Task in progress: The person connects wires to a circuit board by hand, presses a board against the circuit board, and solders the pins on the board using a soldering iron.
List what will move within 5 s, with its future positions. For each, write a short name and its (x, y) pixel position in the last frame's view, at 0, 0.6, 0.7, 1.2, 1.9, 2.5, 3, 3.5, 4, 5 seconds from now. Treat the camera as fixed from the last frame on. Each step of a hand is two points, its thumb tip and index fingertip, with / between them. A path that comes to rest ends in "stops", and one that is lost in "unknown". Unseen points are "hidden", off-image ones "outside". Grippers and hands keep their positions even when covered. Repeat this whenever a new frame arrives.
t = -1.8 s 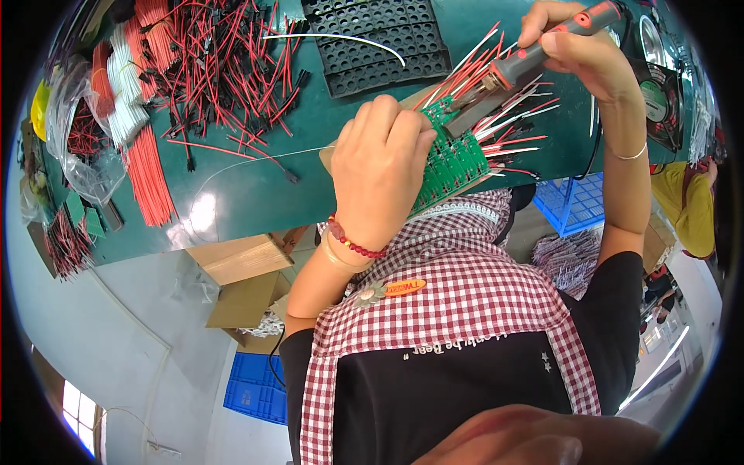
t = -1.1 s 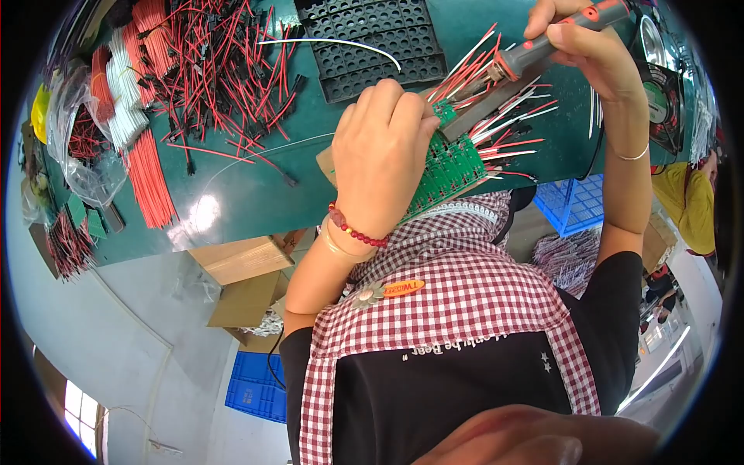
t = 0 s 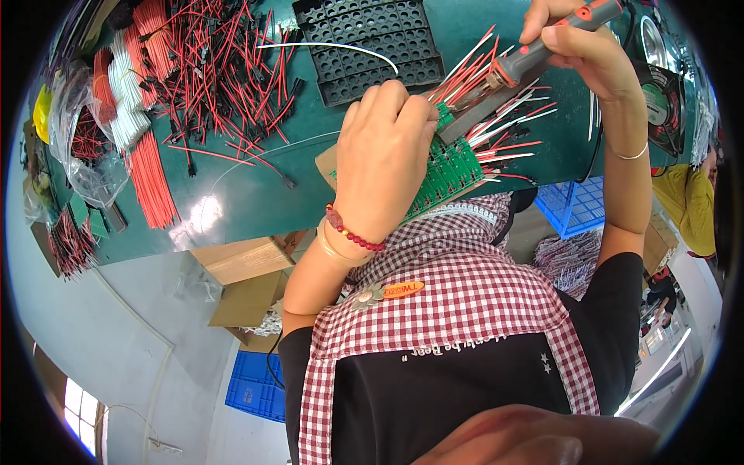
gray and red soldering iron: (534, 55) (579, 49) (605, 64) (525, 192) (532, 189) (524, 198) (546, 189) (543, 189) (551, 194) (531, 205)
thin silver solder wire: (298, 142) (276, 159) (269, 176) (335, 198) (296, 182) (308, 181) (314, 183) (318, 180) stops
left hand: (428, 120)/(426, 117) (396, 127)/(395, 122) (389, 142)/(382, 139) (470, 217)/(474, 219) (387, 157)/(383, 162) (401, 156)/(398, 162) (407, 163)/(403, 168) (414, 161)/(409, 166) (410, 162)/(406, 167) (418, 163)/(413, 168)
right hand: (550, 36)/(533, 37) (639, 64)/(613, 48) (655, 82)/(617, 53) (495, 223)/(511, 222) (536, 197)/(537, 176) (520, 205)/(522, 187) (555, 195)/(555, 177) (551, 195)/(550, 179) (558, 205)/(558, 186) (533, 217)/(537, 201)

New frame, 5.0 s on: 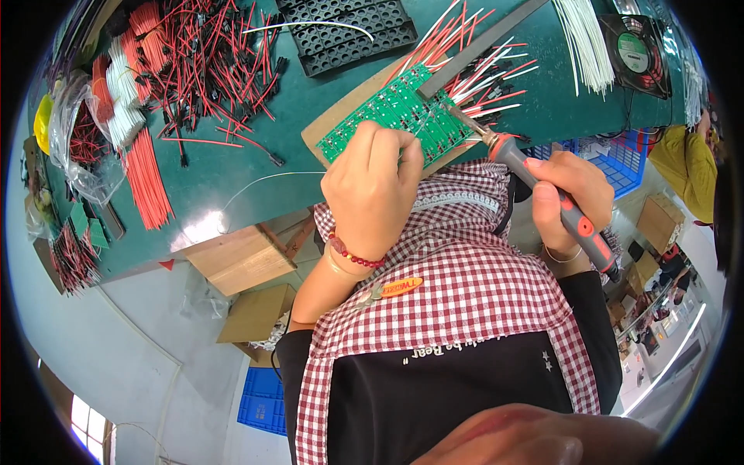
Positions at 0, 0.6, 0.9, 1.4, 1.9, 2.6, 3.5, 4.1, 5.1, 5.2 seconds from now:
gray and red soldering iron: (529, 171) (529, 170) (536, 170) (513, 172) (509, 180) (512, 184) (523, 177) (488, 185) (500, 187) (502, 191)
thin silver solder wire: (308, 172) (325, 168) (310, 179) (296, 186) (305, 177) (322, 178) (307, 190) (304, 187) (313, 196) (315, 196)
left hand: (407, 144)/(401, 148) (424, 141)/(418, 140) (411, 148)/(401, 148) (397, 147)/(385, 152) (401, 140)/(392, 144) (414, 141)/(409, 142) (387, 140)/(382, 138) (386, 139)/(381, 140) (405, 148)/(400, 147) (406, 149)/(401, 148)
right hand: (533, 184)/(534, 165) (536, 181)/(534, 161) (545, 187)/(544, 167) (518, 182)/(516, 161) (513, 196)/(514, 176) (520, 199)/(519, 179) (531, 190)/(530, 168) (496, 198)/(494, 178) (510, 201)/(509, 180) (510, 203)/(509, 184)

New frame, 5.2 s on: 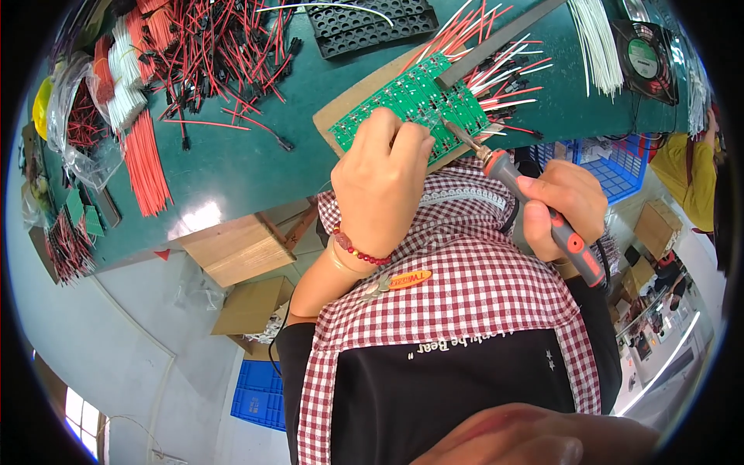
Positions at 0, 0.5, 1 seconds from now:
gray and red soldering iron: (518, 185) (508, 178) (493, 189)
left hand: (421, 139)/(417, 138) (386, 141)/(380, 142) (398, 132)/(394, 134)
right hand: (526, 198)/(526, 178) (519, 193)/(518, 173) (498, 202)/(498, 181)

